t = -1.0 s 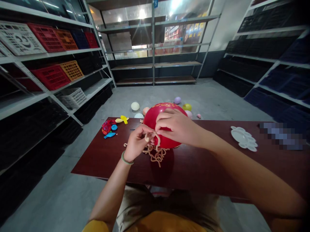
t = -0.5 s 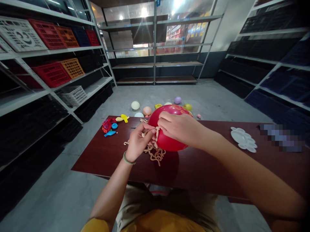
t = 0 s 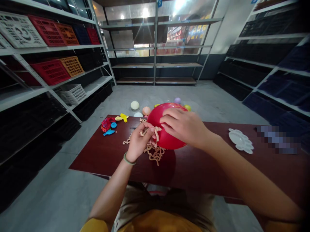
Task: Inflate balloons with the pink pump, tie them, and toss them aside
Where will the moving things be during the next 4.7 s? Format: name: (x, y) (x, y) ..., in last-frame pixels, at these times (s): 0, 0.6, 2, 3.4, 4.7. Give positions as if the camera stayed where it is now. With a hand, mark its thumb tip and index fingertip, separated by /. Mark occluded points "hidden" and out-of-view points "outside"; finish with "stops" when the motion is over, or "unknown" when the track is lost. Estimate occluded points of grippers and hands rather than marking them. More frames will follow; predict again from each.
red balloon with gold print: (169, 127) (167, 129) (173, 140) (164, 106) (176, 98)
tan string piece: (156, 133) (155, 133) (158, 133) (160, 130) (173, 130)
left hand: (155, 128)/(153, 130) (154, 127)/(152, 130) (154, 129)/(153, 131) (157, 128)/(156, 130) (174, 132)/(176, 130)
right hand: (165, 123)/(163, 123) (159, 125)/(160, 128) (170, 122)/(169, 126) (180, 122)/(192, 109) (184, 118)/(194, 108)

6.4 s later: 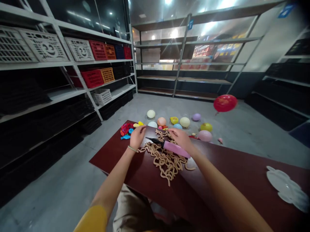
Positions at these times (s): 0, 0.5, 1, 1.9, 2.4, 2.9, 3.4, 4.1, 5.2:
blue balloon: (125, 137) (125, 137) (128, 136) (172, 147) (155, 133) (140, 132) (142, 131) (139, 132) (132, 111)
pink hand pump: (172, 148) (172, 148) (172, 148) (172, 148) (171, 146) (174, 149) (167, 152) (162, 153) (162, 157)
left hand: (145, 129)/(147, 127) (124, 140)/(126, 136) (121, 138)/(123, 135) (175, 158)/(177, 163) (160, 132)/(161, 132) (144, 130)/(145, 128) (144, 130)/(145, 128) (143, 129)/(145, 133) (139, 119)/(139, 122)
right hand: (170, 132)/(167, 131) (133, 139)/(130, 137) (132, 137)/(130, 137) (170, 138)/(168, 139) (179, 153)/(175, 144) (179, 158)/(177, 146) (174, 161)/(170, 149) (169, 162)/(166, 149) (165, 169)/(164, 151)

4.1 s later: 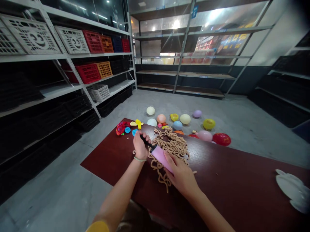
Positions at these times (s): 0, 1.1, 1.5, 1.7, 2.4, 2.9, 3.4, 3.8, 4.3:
blue balloon: (135, 133) (126, 109) (137, 118) (136, 120) (145, 115) (123, 106) (139, 116) (125, 99) (133, 112)
left hand: (140, 129)/(142, 133) (135, 118)/(135, 121) (147, 127)/(146, 130) (146, 128)/(145, 131) (153, 127)/(152, 132) (131, 113)/(132, 115) (150, 125)/(150, 129) (139, 108)/(139, 113) (146, 121)/(146, 125)
right hand: (168, 166)/(165, 151) (164, 174)/(163, 154) (166, 171)/(166, 152) (165, 174)/(165, 153) (169, 171)/(169, 151) (167, 175)/(165, 154) (168, 171)/(169, 151) (169, 170)/(170, 150) (167, 172)/(168, 151)

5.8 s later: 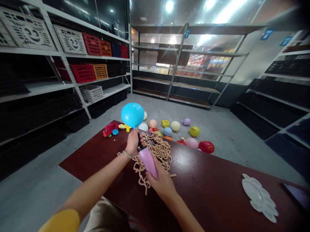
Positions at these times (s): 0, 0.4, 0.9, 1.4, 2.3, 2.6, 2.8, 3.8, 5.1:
blue balloon: (133, 115) (115, 101) (129, 117) (114, 114) (120, 110) (136, 114) (123, 110) (112, 104) (133, 111)
left hand: (140, 128)/(139, 132) (127, 112)/(127, 117) (140, 127)/(139, 132) (127, 116)/(128, 122) (129, 117)/(130, 123) (141, 127)/(141, 133) (130, 118)/(131, 123) (122, 117)/(124, 122) (136, 127)/(137, 132)

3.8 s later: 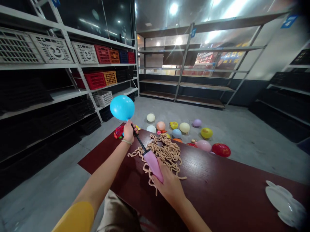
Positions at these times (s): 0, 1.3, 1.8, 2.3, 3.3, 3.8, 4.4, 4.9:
blue balloon: (122, 108) (141, 113) (124, 104) (134, 112) (128, 106) (147, 117) (127, 107) (130, 112)
pink hand pump: (152, 163) (156, 162) (158, 161) (156, 161) (155, 162) (158, 162) (157, 163) (154, 160)
left hand: (131, 119)/(132, 124) (145, 128)/(146, 134) (135, 115)/(137, 120) (141, 119)/(143, 125) (137, 116)/(138, 121) (149, 128)/(150, 134) (138, 119)/(140, 124) (141, 129)/(144, 135)
right hand: (157, 175)/(158, 158) (159, 173)/(161, 156) (161, 172)/(162, 156) (158, 174)/(162, 155) (158, 174)/(159, 156) (161, 173)/(164, 155) (160, 174)/(161, 156) (160, 172)/(161, 155)

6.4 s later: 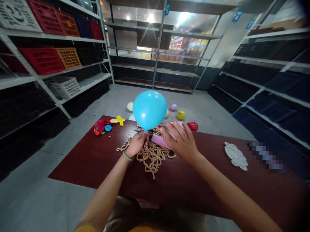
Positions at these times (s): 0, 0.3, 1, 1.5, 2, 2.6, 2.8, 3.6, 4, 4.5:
blue balloon: (150, 110) (171, 119) (179, 121) (132, 121) (135, 122) (155, 121) (157, 125) (183, 134) (183, 132) (169, 139)
tan string piece: hidden hidden hidden hidden (151, 146) (170, 139) (175, 138) (170, 108) (155, 124) (156, 129)
left hand: (149, 132)/(148, 140) (164, 141)/(158, 150) (153, 137)/(152, 143) (119, 132)/(120, 135) (119, 135)/(120, 136) (135, 133)/(136, 136) (138, 133)/(138, 136) (160, 139)/(159, 142) (159, 139)/(159, 142) (155, 134)/(156, 136)
right hand: (167, 139)/(160, 130) (163, 140)/(154, 130) (163, 140)/(156, 131) (146, 145)/(145, 142) (150, 145)/(150, 146) (173, 135)/(171, 139) (177, 132)/(175, 136) (177, 87)/(173, 87) (162, 113)/(156, 115) (167, 123)/(159, 126)

